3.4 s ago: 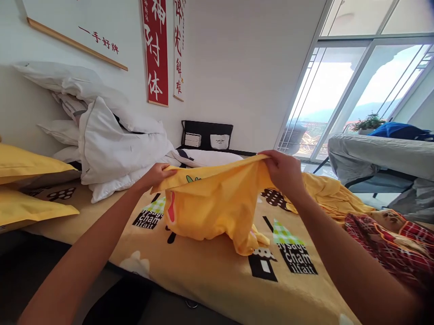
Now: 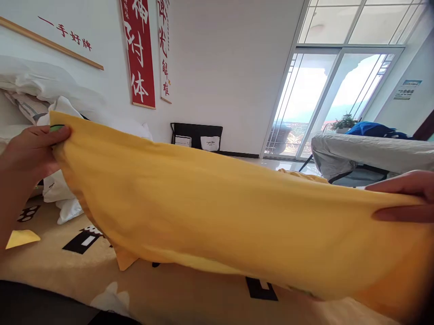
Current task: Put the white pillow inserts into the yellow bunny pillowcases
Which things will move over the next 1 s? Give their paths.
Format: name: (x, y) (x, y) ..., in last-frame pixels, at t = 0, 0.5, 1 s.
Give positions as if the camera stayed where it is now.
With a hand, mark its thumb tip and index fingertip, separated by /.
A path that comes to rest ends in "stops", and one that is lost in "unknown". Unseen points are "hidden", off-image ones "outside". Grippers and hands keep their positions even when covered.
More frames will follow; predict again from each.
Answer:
yellow bunny pillowcase: (224, 217) (242, 214) (212, 281)
left hand: (77, 127)/(79, 135) (87, 140)/(89, 149) (143, 221)/(141, 225)

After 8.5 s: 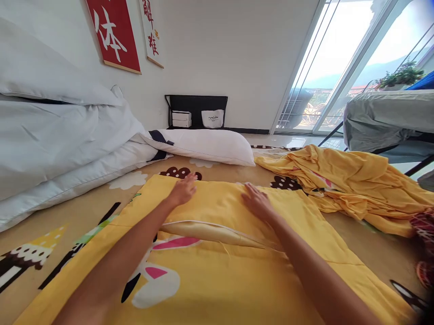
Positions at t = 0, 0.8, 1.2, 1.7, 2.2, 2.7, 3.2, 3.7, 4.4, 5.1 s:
yellow bunny pillowcase: (220, 248) (218, 251) (220, 260) (220, 257) (224, 258) (222, 258) (222, 261) (226, 272) (225, 296) (217, 310)
left hand: (195, 188)/(198, 178) (171, 208)/(174, 197) (167, 229)/(169, 213) (130, 244)/(136, 225) (154, 244)/(155, 226) (159, 247)/(160, 229) (150, 252)/(151, 230) (125, 263)/(131, 243) (133, 318)/(143, 274) (78, 312)/(96, 291)
right hand: (243, 195)/(244, 186) (273, 222)/(269, 210) (282, 250)/(277, 231) (336, 263)/(327, 244) (354, 280)/(344, 256) (367, 297)/(354, 267) (368, 299)/(355, 267) (392, 318)/(372, 281) outside outside

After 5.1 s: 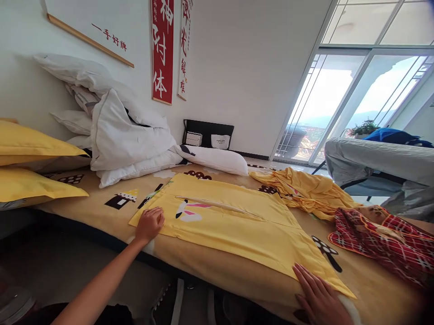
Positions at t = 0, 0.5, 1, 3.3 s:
yellow bunny pillowcase: (222, 219) (225, 222) (225, 222) (220, 210)
left hand: (162, 214)/(165, 212) (163, 213)/(162, 218) (168, 212)/(167, 213) (186, 202)/(184, 207)
right hand: (296, 293)/(296, 269) (295, 290)/(296, 268) (293, 292)/(295, 267) (258, 227)/(257, 221)

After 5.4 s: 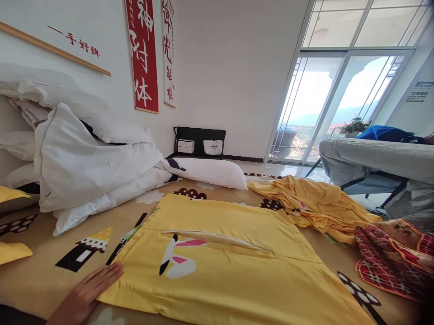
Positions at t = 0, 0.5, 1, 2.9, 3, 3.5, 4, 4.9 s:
yellow bunny pillowcase: (220, 255) (218, 255) (219, 255) (221, 257) (218, 256) (219, 255) (217, 242) (215, 243)
left hand: (103, 288)/(126, 272) (90, 287)/(116, 274) (153, 268)/(167, 258) (154, 257)/(159, 239) (193, 252)/(200, 235) (210, 254)/(212, 246) (195, 197)/(197, 198) (201, 195)/(200, 197)

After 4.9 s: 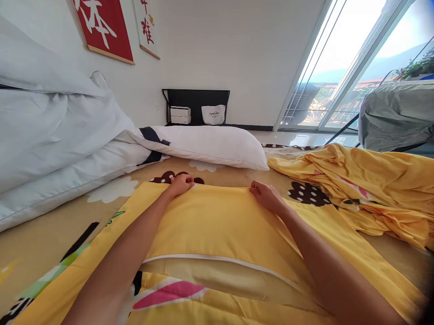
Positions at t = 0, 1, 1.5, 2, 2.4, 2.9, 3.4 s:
yellow bunny pillowcase: (217, 262) (221, 261) (220, 256) (218, 253) (219, 256) (219, 264) (215, 268)
left hand: (194, 183)/(193, 185) (171, 211)/(180, 195) (162, 194)/(164, 185) (222, 204)/(221, 193) (164, 194)/(162, 184) (183, 232)/(187, 213) (204, 229)/(211, 211)
right hand: (252, 189)/(253, 193) (285, 225)/(283, 210) (299, 215)/(295, 203) (226, 205)/(227, 194) (288, 213)/(288, 202) (272, 245)/(269, 223) (223, 233)/(217, 216)

